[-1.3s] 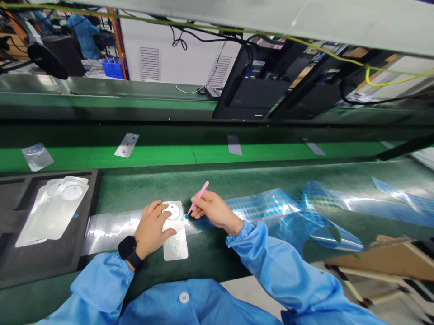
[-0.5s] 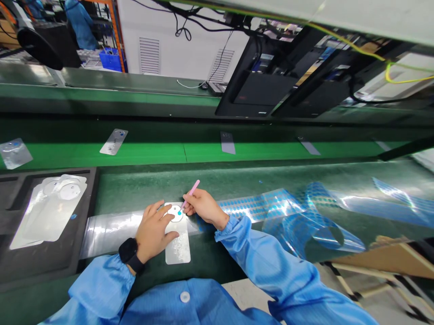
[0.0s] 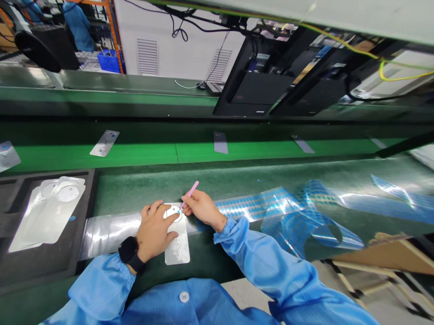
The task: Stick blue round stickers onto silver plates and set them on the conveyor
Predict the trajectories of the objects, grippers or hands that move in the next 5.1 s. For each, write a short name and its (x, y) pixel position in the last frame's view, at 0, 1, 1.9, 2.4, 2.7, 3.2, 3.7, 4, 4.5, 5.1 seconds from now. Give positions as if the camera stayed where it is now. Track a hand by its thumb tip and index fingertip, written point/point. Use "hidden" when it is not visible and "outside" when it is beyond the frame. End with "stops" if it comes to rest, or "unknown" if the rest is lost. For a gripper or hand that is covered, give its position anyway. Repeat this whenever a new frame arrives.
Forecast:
pink tweezers: (189, 195) (181, 222) (175, 149) (205, 161) (205, 196) (202, 193) (199, 195) (189, 197) stops
silver plate: (176, 234) (177, 235) (163, 175) (49, 138) stops
silver plate: (58, 212) (58, 212) (58, 212) (51, 209) (95, 218) (170, 234) (169, 235) (172, 238) stops
blue round sticker: (180, 211) hidden hidden (141, 139) stops
blue round sticker: hidden hidden hidden hidden hidden (194, 212) (187, 215) (177, 217) stops
left hand: (173, 233)/(178, 217) (172, 232)/(173, 217) (112, 211)/(110, 206) (48, 202)/(31, 206) unknown
right hand: (180, 198)/(182, 202) (183, 222)/(177, 219) (171, 160)/(171, 155) (195, 167)/(195, 172) (197, 195)/(199, 203) (193, 199)/(196, 201) (186, 198)/(192, 204) (178, 202)/(180, 206) stops

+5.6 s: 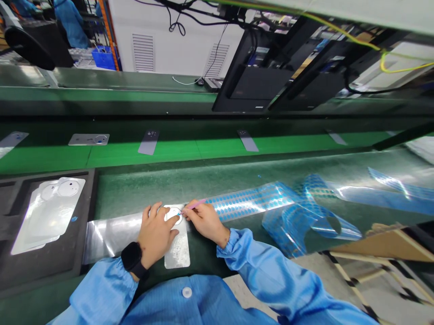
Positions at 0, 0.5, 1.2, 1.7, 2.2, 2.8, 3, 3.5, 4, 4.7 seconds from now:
pink tweezers: (194, 205) (195, 211) (194, 215) (183, 200) (174, 125) (228, 179) (220, 186) (208, 195) (206, 197) (188, 191)
silver plate: (176, 237) (177, 237) (176, 237) (177, 236) (160, 149) (153, 147) stops
silver plate: (149, 142) (149, 142) (149, 142) (149, 142) (149, 142) (110, 128) (121, 151) (174, 232) (171, 229) (174, 232)
blue round sticker: (180, 214) (181, 215) (180, 216) (180, 214) (163, 139) (157, 140) stops
blue round sticker: hidden hidden hidden hidden hidden hidden hidden hidden (198, 215) (177, 211)
left hand: (173, 229)/(179, 219) (174, 229)/(179, 220) (174, 229)/(179, 219) (173, 226)/(171, 214) (117, 165)/(113, 159) (106, 142)/(106, 138) (103, 164)/(107, 159) (159, 239)/(163, 233) (169, 223)/(170, 209) (174, 228)/(173, 215)
right hand: (183, 209)/(184, 215) (183, 212)/(182, 218) (184, 215)/(182, 219) (184, 212)/(183, 207) (166, 140)/(168, 136) (217, 185)/(215, 190) (212, 185)/(209, 193) (197, 201)/(200, 203) (195, 203)/(200, 205) (178, 196)/(181, 201)

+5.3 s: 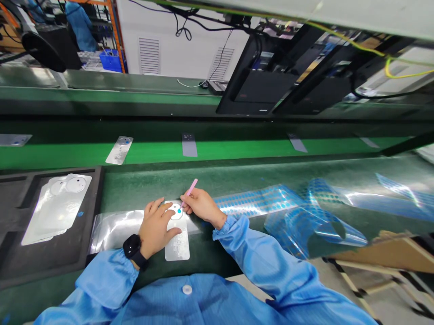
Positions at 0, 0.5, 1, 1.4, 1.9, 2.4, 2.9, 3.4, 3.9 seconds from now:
pink tweezers: (190, 191) (189, 194) (195, 198) (194, 202) (195, 206) (195, 211) (195, 208) stops
right hand: (180, 197)/(182, 201) (180, 198)/(182, 201) (183, 203)/(184, 206) (182, 206)/(182, 211) (183, 208)/(181, 213) stops

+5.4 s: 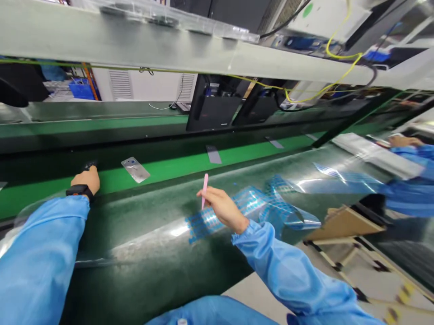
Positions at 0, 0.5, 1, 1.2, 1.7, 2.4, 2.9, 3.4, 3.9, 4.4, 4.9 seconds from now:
pink tweezers: (205, 190) (196, 218) (193, 220) (194, 218) (171, 213) (171, 213) (171, 214) (177, 215) (176, 224) (179, 230) (180, 232)
silver plate: (90, 167) (147, 233) (164, 267) (164, 264) stops
blue round sticker: hidden hidden (189, 241) (190, 242) (165, 237) stops
left hand: (95, 179)/(94, 175) (128, 242)/(119, 240) (146, 275)/(147, 272) (158, 253)/(159, 245) (166, 261)/(160, 243) (168, 262)/(162, 242) (167, 262)/(166, 242) stops
right hand: (198, 193)/(196, 198) (186, 229)/(190, 227) (185, 229)/(188, 231) (184, 228)/(190, 230) (162, 222)/(166, 226) (165, 223)/(167, 226) (164, 223)/(167, 227) (168, 224)/(170, 226) (166, 230)/(167, 234) (167, 235)/(167, 239) (169, 236)/(169, 241)

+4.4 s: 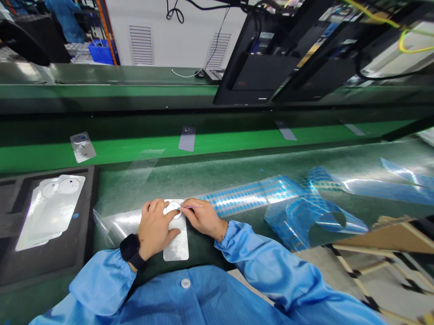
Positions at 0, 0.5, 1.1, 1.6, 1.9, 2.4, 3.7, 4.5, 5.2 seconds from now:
pink tweezers: (192, 206) (193, 208) (193, 207) (192, 207) (192, 206) (195, 200) hidden (202, 184) (200, 185)
silver plate: (175, 230) (175, 230) (174, 230) (174, 230) (174, 231) (174, 232) (153, 132) stops
silver plate: (187, 138) (187, 138) (187, 138) (187, 138) (187, 138) (187, 138) (137, 139) (169, 217) (177, 234)
left hand: (176, 229)/(179, 213) (177, 229)/(179, 213) (177, 229)/(179, 213) (176, 229)/(172, 214) (176, 229)/(172, 215) (176, 230)/(172, 214) (138, 148)/(133, 142) (157, 222)/(157, 218) (169, 224)/(171, 214)

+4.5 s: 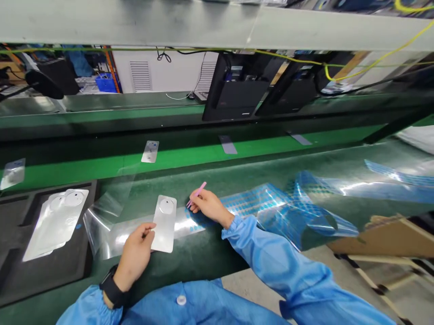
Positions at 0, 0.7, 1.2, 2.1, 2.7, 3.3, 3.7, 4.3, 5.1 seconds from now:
pink tweezers: (197, 194) (195, 195) (186, 199) (185, 202) (185, 200) (188, 205) (188, 210) (192, 201) (160, 144)
silver plate: (163, 223) (173, 240) (176, 243) (176, 243) (176, 244) (176, 244) (176, 245) (177, 243) (158, 172)
blue round sticker: hidden (187, 211) (177, 221) (177, 222) (177, 220) (177, 220) (177, 221) (177, 221) (158, 160)
left hand: (154, 231)/(155, 228) (167, 234)/(169, 224) (172, 240)/(171, 226) (171, 240)/(172, 226) (170, 240)/(176, 226) stops
right hand: (188, 200)/(190, 203) (186, 197)/(190, 202) (177, 205)/(180, 210) (178, 206)/(179, 211) (177, 207)/(178, 210) (179, 211)/(179, 214) (180, 214)/(179, 220) (186, 205)/(185, 212) (158, 155)/(158, 155)

